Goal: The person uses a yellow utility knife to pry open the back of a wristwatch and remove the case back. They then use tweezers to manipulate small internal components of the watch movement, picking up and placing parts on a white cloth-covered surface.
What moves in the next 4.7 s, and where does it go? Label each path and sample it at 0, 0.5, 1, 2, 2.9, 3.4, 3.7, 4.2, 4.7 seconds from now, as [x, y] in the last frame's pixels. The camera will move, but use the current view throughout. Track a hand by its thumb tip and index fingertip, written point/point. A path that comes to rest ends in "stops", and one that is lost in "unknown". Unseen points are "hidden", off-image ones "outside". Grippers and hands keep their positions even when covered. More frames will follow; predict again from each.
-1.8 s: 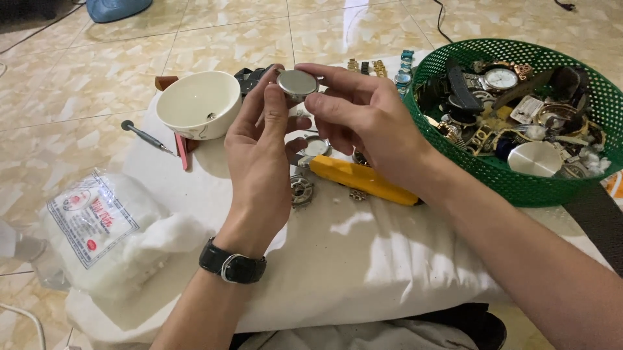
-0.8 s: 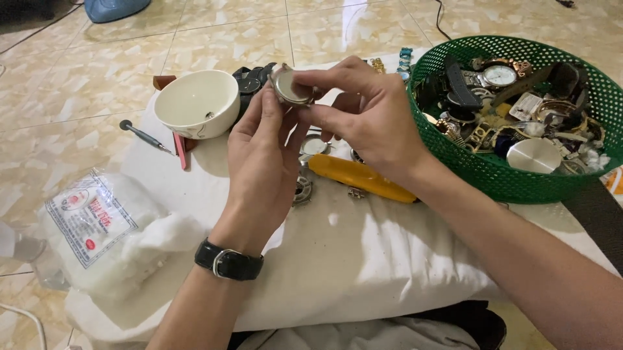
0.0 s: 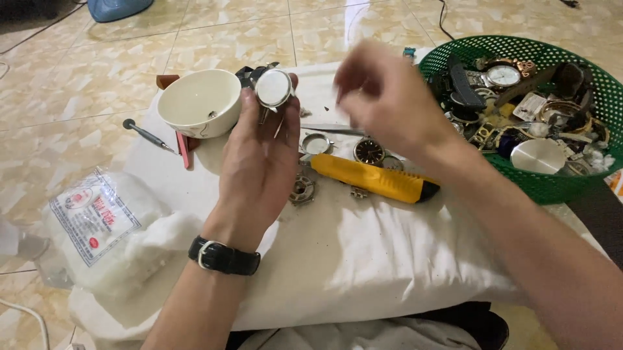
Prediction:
silver strapless watch with white dial: [274, 88] [268, 76] [275, 113] [271, 130] [251, 134] [260, 127] [268, 124] [262, 121] [258, 124]
round steel case back: [274, 87] [268, 74] [275, 111] [271, 128] [250, 133] [260, 125] [269, 124] [263, 121] [258, 123]
yellow utility knife: [368, 178] [328, 152] [328, 152] [330, 152] [309, 159] [316, 148] stops
left hand: [247, 91]/[266, 80] [232, 85]/[271, 70] [250, 93]/[279, 101] [255, 92]/[287, 95] [235, 108]/[260, 112] [240, 95]/[268, 109] [245, 90]/[280, 104] [240, 91]/[270, 107] [239, 98]/[260, 112]
right hand: [347, 104]/[338, 93] [314, 160]/[312, 149] [306, 118]/[280, 99] [294, 161]/[272, 113] [278, 165]/[251, 131] [282, 159]/[257, 127] [286, 154]/[261, 111] [279, 152]/[255, 118] [278, 155]/[257, 121]

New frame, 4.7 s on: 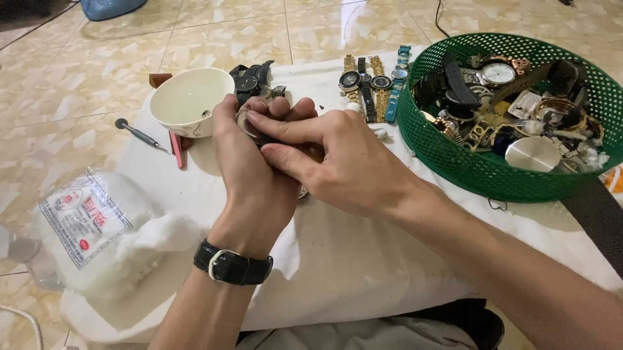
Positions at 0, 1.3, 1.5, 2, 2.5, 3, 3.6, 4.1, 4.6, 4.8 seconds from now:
silver strapless watch with white dial: [252, 124] [263, 118] [266, 116] [279, 123] [282, 123] [283, 132] [256, 128] [252, 137] [246, 142] [242, 142]
round steel case back: [252, 123] [263, 115] [266, 114] hidden hidden hidden [333, 172] stops
yellow utility knife: [311, 152] [318, 142] [319, 140] [335, 116] [334, 116] [373, 151] [399, 177] [382, 156] [403, 177] [406, 178]
left hand: [233, 98]/[254, 112] [240, 99]/[277, 101] [242, 95]/[288, 88] [260, 87]/[300, 84] [259, 92]/[308, 91] [259, 97]/[302, 90] [227, 93]/[263, 66] [228, 124]/[244, 115] [229, 121]/[240, 102] [232, 126]/[237, 107]
right hand: [272, 156]/[251, 121] [284, 141]/[264, 103] [286, 135]/[266, 98] [283, 124]/[281, 117] [289, 136]/[286, 120] [301, 132]/[292, 120] [332, 160]/[328, 162] [347, 114]/[357, 99] [372, 114]/[380, 100] [374, 119]/[371, 108]

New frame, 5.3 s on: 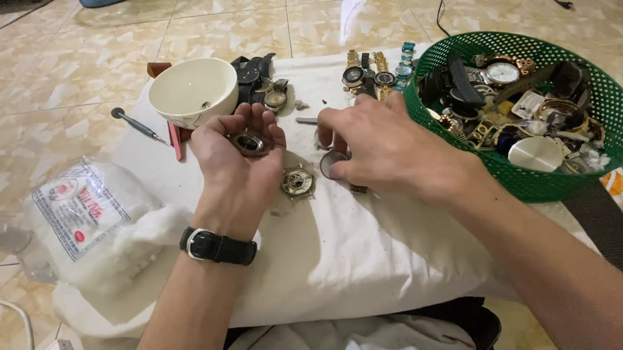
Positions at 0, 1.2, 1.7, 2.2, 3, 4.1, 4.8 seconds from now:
silver strapless watch with white dial: [247, 143] hidden hidden hidden hidden [233, 118] [275, 128]
round steel case back: [333, 164] [412, 168] [408, 128] [373, 119] [334, 182] [283, 171] [293, 135]
silver watch bezel ring: [320, 140] hidden [347, 152] [339, 139] [295, 133] hidden hidden
open steel watch case with movement: [297, 181] [297, 181] [297, 181] [297, 181] [297, 181] [262, 155] hidden
left hand: [238, 124]/[243, 107] [350, 140]/[360, 127] [370, 165]/[358, 159] [338, 143]/[335, 141] [282, 121]/[277, 118] [197, 75]/[238, 77] [251, 97]/[289, 97]
right hand: [336, 169]/[331, 150] [421, 156]/[408, 174] [424, 112]/[408, 109] [394, 111]/[380, 105] [334, 172]/[332, 180] [284, 148]/[277, 160] [295, 123]/[288, 130]

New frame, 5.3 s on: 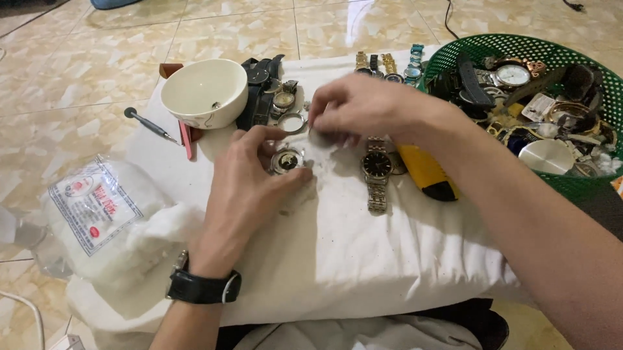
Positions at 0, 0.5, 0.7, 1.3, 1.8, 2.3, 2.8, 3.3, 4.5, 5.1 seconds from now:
round steel case back: [322, 135] [279, 124] [284, 125] stops
steel tweezers: [347, 123] [347, 123] [347, 123] [347, 123] [327, 108] [326, 93] [322, 83] [341, 84] [350, 129] [352, 130]
pink tweezers: [186, 141] [186, 141] [186, 141] [183, 130] [182, 124] [172, 121] [287, 128] [270, 142] [262, 161] [268, 163]
left hand: [309, 178]/[286, 138] [321, 172]/[289, 151] [318, 169]/[285, 148] [218, 145]/[202, 120] [188, 148]/[175, 137] [190, 137]/[172, 160] [271, 149]/[276, 157] [274, 153]/[276, 138] [275, 170]/[280, 156] [278, 171]/[282, 159]
right hand: [317, 125]/[313, 134] [288, 120]/[288, 114] [340, 98]/[339, 99] [357, 113]/[345, 106] [340, 116]/[337, 117] [337, 113]/[330, 113] [298, 79]/[293, 94] [325, 59]/[318, 96] [326, 160]/[325, 146] [331, 157]/[328, 149]

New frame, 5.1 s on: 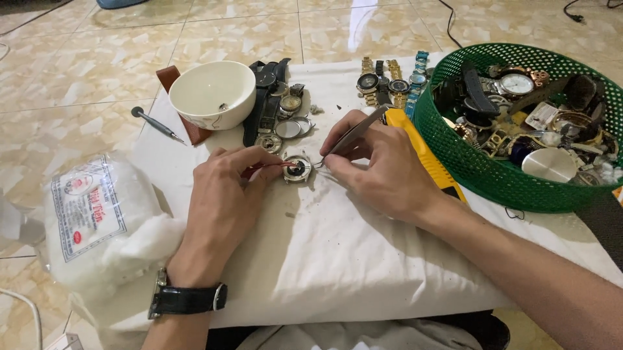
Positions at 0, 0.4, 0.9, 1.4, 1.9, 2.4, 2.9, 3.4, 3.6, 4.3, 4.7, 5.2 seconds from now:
steel tweezers: [352, 134] [327, 129] [315, 144] [311, 141] [315, 139] [332, 130] [314, 139] [317, 139] [320, 135] [336, 92] [338, 100] [337, 105]
pink tweezers: [269, 166] [263, 163] [273, 192] [280, 187] [283, 188] [279, 191] [279, 188] [280, 183] [268, 170] [283, 157] [270, 166] [271, 164]
left hand: [278, 174]/[282, 162] [275, 169]/[278, 156] [308, 201]/[284, 163] [302, 188]/[293, 146] [308, 190]/[296, 150] [308, 192]/[293, 154] [307, 189]/[293, 155] [302, 195]/[289, 148] [280, 177]/[271, 154] [287, 164]/[287, 157] [281, 172]/[285, 158] [279, 167]/[279, 153]
right hand: [332, 160]/[328, 153] [330, 158]/[327, 163] [318, 168]/[312, 168] [313, 158]/[317, 171] [315, 159]/[315, 168] [334, 153]/[328, 158] [316, 158]/[322, 167] [320, 156]/[325, 163] [319, 153]/[326, 150] [326, 97]/[324, 107] [321, 124]/[319, 111] [322, 138]/[322, 118]

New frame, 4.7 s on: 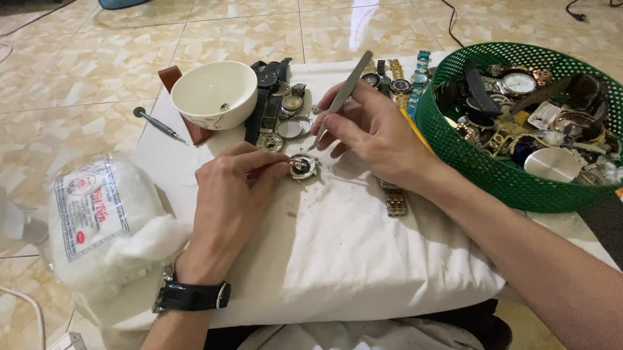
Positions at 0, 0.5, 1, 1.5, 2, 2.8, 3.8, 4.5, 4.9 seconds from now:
steel tweezers: [341, 99] [339, 104] [339, 108] [337, 107] [338, 110] [336, 109] [317, 109] [303, 115] [300, 112]
pink tweezers: [273, 165] [274, 163] [274, 163] [288, 160] stops
right hand: [324, 123]/[321, 110] [325, 137]/[324, 117] [329, 139]/[325, 118] [326, 138]/[318, 122] [327, 139]/[321, 124] [326, 139]/[320, 124] [318, 141]/[307, 123] [310, 144]/[308, 132] [311, 146]/[306, 129]

